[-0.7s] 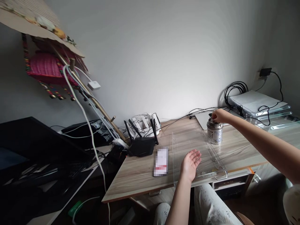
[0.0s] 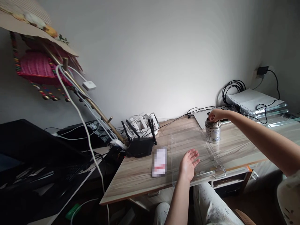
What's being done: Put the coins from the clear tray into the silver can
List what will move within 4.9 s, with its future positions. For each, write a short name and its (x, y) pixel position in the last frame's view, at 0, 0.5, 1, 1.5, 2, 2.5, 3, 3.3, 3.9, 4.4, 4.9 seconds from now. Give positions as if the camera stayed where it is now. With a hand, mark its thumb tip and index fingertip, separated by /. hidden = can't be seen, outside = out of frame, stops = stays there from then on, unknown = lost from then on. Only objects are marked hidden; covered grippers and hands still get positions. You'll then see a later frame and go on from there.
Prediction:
small silver coin: (210, 168) (210, 168) (206, 166) (209, 124) (209, 117) hidden hidden hidden hidden hidden hidden
small silver coin: hidden hidden hidden hidden hidden (194, 143) (211, 120) (209, 119) hidden hidden hidden
small silver coin: hidden hidden hidden hidden hidden hidden hidden hidden (208, 154) (210, 116) hidden
left hand: (190, 152)/(194, 150) (191, 153)/(194, 151) (193, 176)/(196, 170) (188, 174)/(193, 173) (186, 171)/(186, 169) (196, 144)/(191, 140) (186, 159)/(187, 158) (183, 172)/(184, 168) (179, 174)/(183, 174) (180, 165)/(184, 166) (197, 135)/(195, 132)
right hand: (213, 122)/(211, 122) (210, 119)/(210, 119) (214, 169)/(210, 169) (211, 127)/(209, 127) (210, 122)/(208, 121) (196, 145)/(194, 146) (214, 119)/(213, 119) (211, 120)/(210, 120) (213, 155)/(212, 157) (210, 120)/(209, 121) (201, 134)/(196, 132)

